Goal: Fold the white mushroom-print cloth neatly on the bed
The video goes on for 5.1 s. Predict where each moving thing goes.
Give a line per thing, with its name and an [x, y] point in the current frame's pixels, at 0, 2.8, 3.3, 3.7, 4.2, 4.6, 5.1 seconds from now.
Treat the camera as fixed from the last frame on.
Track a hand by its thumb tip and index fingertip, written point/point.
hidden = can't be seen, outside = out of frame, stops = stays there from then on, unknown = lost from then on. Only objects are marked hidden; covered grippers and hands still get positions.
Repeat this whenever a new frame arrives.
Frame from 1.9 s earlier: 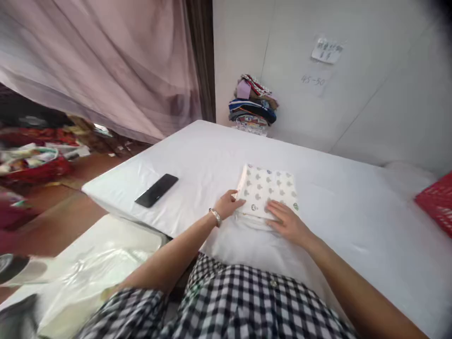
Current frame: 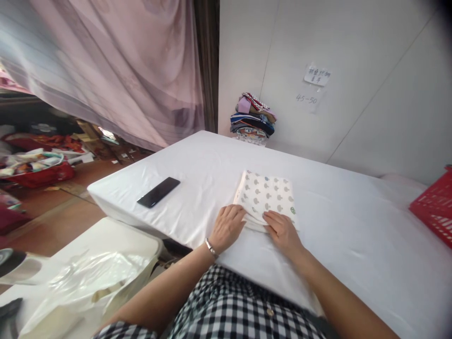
left hand: [244, 220]/[248, 213] [250, 170]/[243, 167] [244, 184]/[241, 176] [263, 203]/[258, 190] [263, 207]/[257, 190] stops
right hand: [267, 225]/[261, 216] [260, 212]/[259, 200] [259, 211]/[260, 199] [261, 211]/[260, 200] [240, 180]/[241, 172] [238, 178]/[241, 172] [274, 181]/[278, 176]

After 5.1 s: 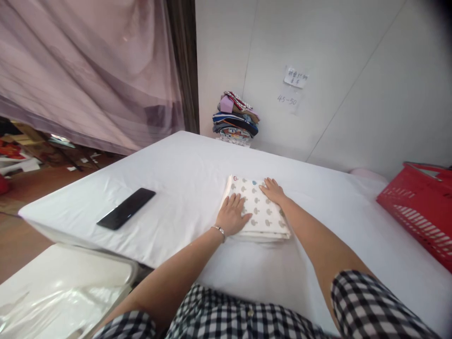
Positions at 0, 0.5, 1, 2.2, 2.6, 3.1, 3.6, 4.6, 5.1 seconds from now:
left hand: [250, 214]/[246, 199] [251, 225]/[252, 215] [251, 223]/[252, 221] [247, 237]/[248, 230] [246, 235]/[246, 234] [248, 208]/[245, 196] [235, 200]/[227, 189] [235, 192]/[237, 194] [234, 190]/[237, 194]
right hand: [261, 185]/[265, 179] [286, 222]/[281, 214] [287, 233]/[277, 225] [278, 239]/[272, 235] [263, 223]/[257, 213] [253, 225]/[250, 210] [272, 210]/[275, 199] [277, 202]/[268, 201] [277, 199]/[270, 201]

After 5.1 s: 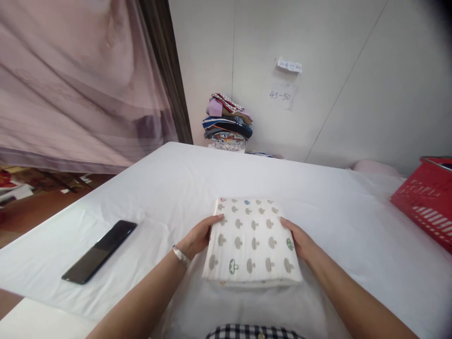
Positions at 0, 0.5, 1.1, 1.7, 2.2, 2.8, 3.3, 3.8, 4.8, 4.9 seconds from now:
white mushroom-print cloth: [251, 238] [264, 175] [258, 228] [254, 231] [254, 231] [256, 230] [256, 232] stops
left hand: [225, 216]/[230, 219] [229, 190]/[230, 176] [218, 229]/[231, 226] [228, 222]/[228, 219] [229, 205]/[220, 202] [232, 196]/[224, 194] [230, 198]/[229, 194] [230, 192]/[229, 195] stops

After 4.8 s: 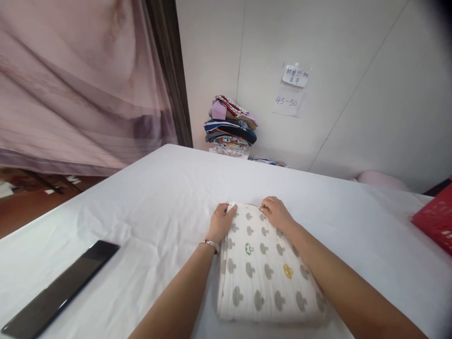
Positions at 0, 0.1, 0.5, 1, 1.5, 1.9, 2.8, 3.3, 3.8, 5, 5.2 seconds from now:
white mushroom-print cloth: [266, 263] [267, 263] [267, 263] [267, 261] [267, 260] [266, 266] [265, 268] [267, 267] [268, 258] [268, 238] [285, 171]
left hand: [235, 206]/[233, 212] [235, 207]/[233, 212] [234, 207]/[233, 212] [235, 207]/[233, 213] [227, 203]/[229, 207] [231, 211]/[226, 220] [231, 209]/[230, 216] [233, 212]/[228, 216] [236, 207]/[223, 205] [235, 197]/[228, 177] [233, 180]/[223, 131]
right hand: [262, 208]/[262, 211] [261, 208]/[261, 211] [261, 210]/[259, 211] [261, 206]/[260, 208] [257, 207]/[254, 203] [241, 209]/[239, 205] [240, 208]/[234, 207] [251, 204]/[249, 196] unknown

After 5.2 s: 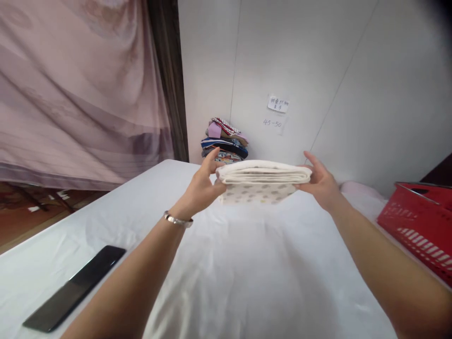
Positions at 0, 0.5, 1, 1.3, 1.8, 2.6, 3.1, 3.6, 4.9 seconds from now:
white mushroom-print cloth: [263, 180] [251, 243] stops
left hand: [227, 186]/[220, 153] [222, 275]/[237, 266] [236, 289]/[243, 269] [240, 277]/[246, 266] [240, 283]/[245, 269] [246, 286]/[246, 283] [246, 271]/[246, 268] [243, 269]/[245, 266] [246, 283]/[245, 272]
right hand: [295, 187]/[303, 157] [289, 276]/[278, 260] [282, 283]/[273, 265] [279, 274]/[271, 265] [278, 279]/[272, 273] [281, 282]/[274, 278] [282, 277]/[274, 272] [283, 270]/[275, 264] [280, 272]/[274, 268]

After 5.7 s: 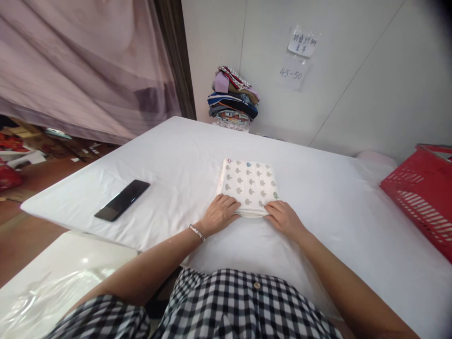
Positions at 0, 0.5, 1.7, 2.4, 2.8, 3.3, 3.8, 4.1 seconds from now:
left hand: [240, 215]/[241, 207] [241, 211]/[240, 205] [234, 208]/[243, 204] [226, 211]/[239, 203] [244, 196]/[241, 182] [243, 196]/[236, 182] [249, 173]/[241, 163] [242, 171]/[232, 162]
right hand: [267, 216]/[263, 209] [267, 211]/[265, 209] [270, 214]/[261, 206] [249, 210]/[249, 195] [248, 210]/[249, 195] [255, 185]/[259, 176] stops

